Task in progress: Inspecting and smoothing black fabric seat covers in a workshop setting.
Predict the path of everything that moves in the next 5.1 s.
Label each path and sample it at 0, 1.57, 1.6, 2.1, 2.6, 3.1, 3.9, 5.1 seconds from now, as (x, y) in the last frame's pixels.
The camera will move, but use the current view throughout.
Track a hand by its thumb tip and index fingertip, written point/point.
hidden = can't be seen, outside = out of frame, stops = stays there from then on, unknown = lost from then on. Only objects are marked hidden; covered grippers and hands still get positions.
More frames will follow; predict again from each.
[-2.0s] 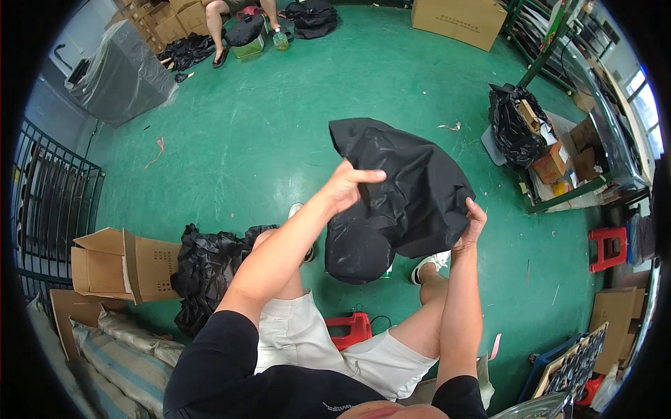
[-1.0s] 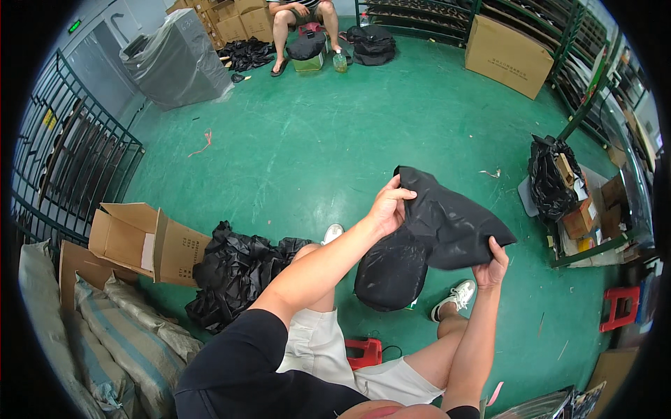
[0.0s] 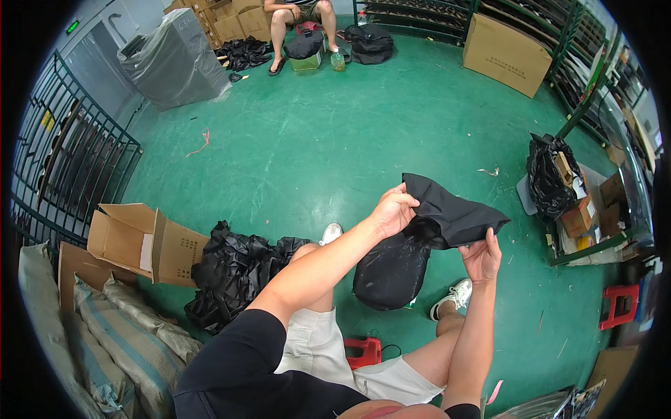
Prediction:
black fabric seat cover: (451, 215) (428, 186) (424, 185) (408, 233) (396, 249) (395, 247) (394, 248) (392, 255)
left hand: (418, 200)/(424, 184) (396, 171)/(403, 168) (394, 176)/(401, 175) (381, 228)/(381, 227) (363, 257)/(357, 262) (365, 272)/(361, 273) (360, 282)/(357, 283) (345, 193)/(336, 184)
right hand: (491, 230)/(483, 221) (470, 210)/(464, 200) (463, 211)/(457, 204) (427, 254)/(422, 257) (394, 291)/(389, 296) (399, 295)/(394, 298) (401, 299)/(399, 301) (463, 266)/(463, 266)

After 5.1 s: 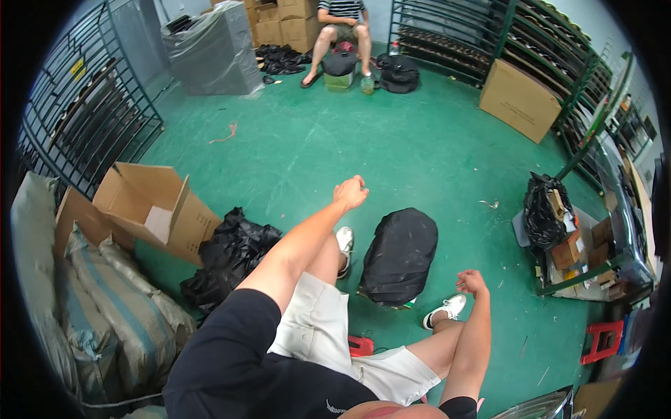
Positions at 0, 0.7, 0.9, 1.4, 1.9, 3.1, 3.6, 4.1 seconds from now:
black fabric seat cover: hidden hidden hidden hidden (241, 294) (246, 262) (380, 158) (475, 250)
left hand: (364, 194)/(357, 185) (271, 279)/(257, 268) (263, 302)/(250, 293) (244, 299)/(242, 297) (239, 304)/(235, 299) (229, 231)/(238, 239) (387, 178)/(378, 198) (451, 260)/(442, 250)
right hand: (458, 274)/(458, 275) (467, 275)/(467, 277) (467, 277)/(467, 279) (462, 274)/(462, 276) (460, 272)/(460, 275) (458, 277)/(456, 277) (444, 255)/(436, 261) (478, 236)/(468, 222)

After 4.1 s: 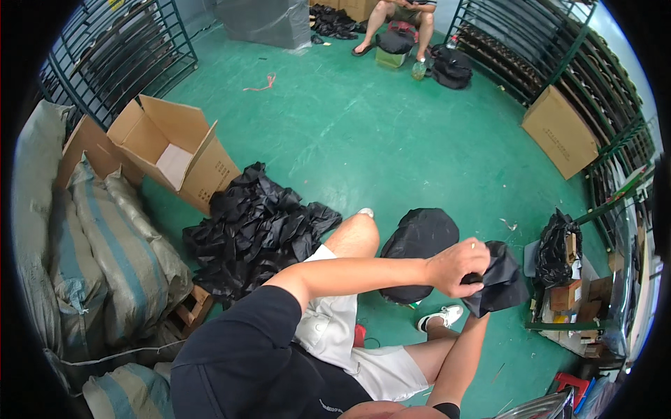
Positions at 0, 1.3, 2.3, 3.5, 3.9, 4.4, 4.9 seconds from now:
black fabric seat cover: (497, 279) (480, 263) (482, 259) (474, 227) (499, 242) (473, 221) (468, 212)
left hand: (477, 285)/(473, 274) (480, 224)/(488, 216) (477, 203)/(477, 213) (472, 193)/(473, 192) (465, 221)/(450, 242) (464, 206)/(467, 205) (448, 172)/(454, 173)
right hand: (499, 264)/(493, 246) (496, 284)/(491, 269) (504, 279)/(497, 261) (502, 255)/(494, 239) (507, 260)/(500, 240) (474, 264)/(462, 248) (458, 267)/(441, 254)

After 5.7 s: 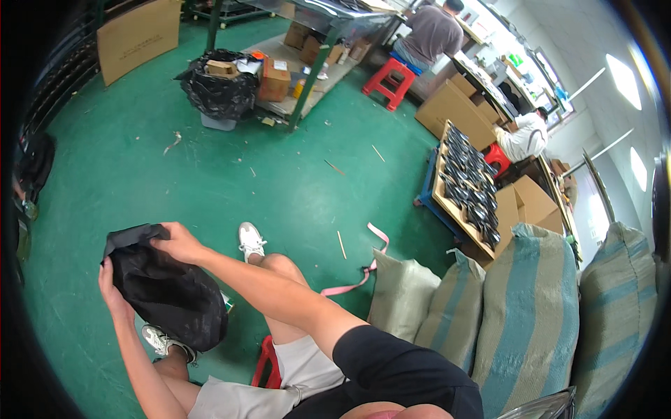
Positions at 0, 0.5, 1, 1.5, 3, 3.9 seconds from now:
black fabric seat cover: (145, 267) (150, 259) (153, 276) (157, 260) (143, 257) (114, 225)
left hand: (107, 260)/(113, 249) (120, 256)/(122, 250) (105, 263)/(122, 261) (120, 270)/(131, 261) (91, 263)/(90, 255) (78, 255)/(73, 244)
right hand: (153, 244)/(149, 238) (164, 227)/(163, 227) (175, 224)/(160, 237) (187, 198)/(164, 211) (178, 211)/(167, 213) (149, 187)/(134, 187)

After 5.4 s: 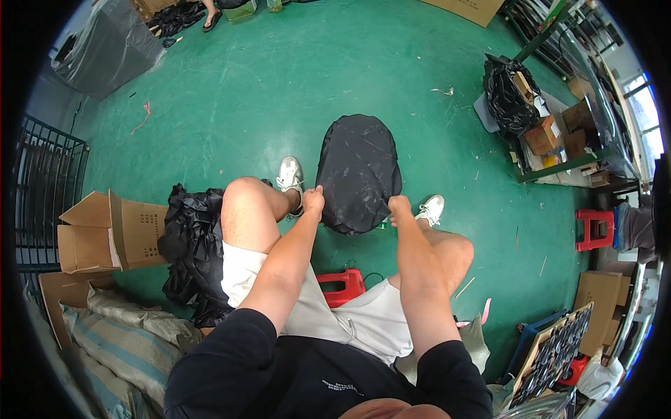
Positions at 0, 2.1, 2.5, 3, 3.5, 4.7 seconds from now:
left hand: (323, 186)/(321, 193) outside (547, 410)/outside (535, 418)/outside outside outside/(81, 311)

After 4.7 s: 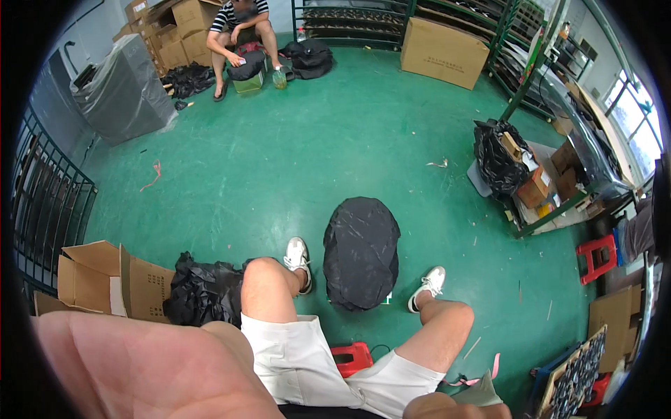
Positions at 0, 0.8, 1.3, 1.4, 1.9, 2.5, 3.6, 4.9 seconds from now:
black fabric seat cover: hidden hidden hidden hidden hidden (229, 289) (340, 177) (399, 188)
left hand: outside/(193, 387) outside/(144, 332) (179, 411)/(112, 320) (179, 409)/(109, 318) (121, 368)/(77, 298) (234, 296)/(226, 294) (301, 143)/(326, 140) (356, 164)/(354, 163)

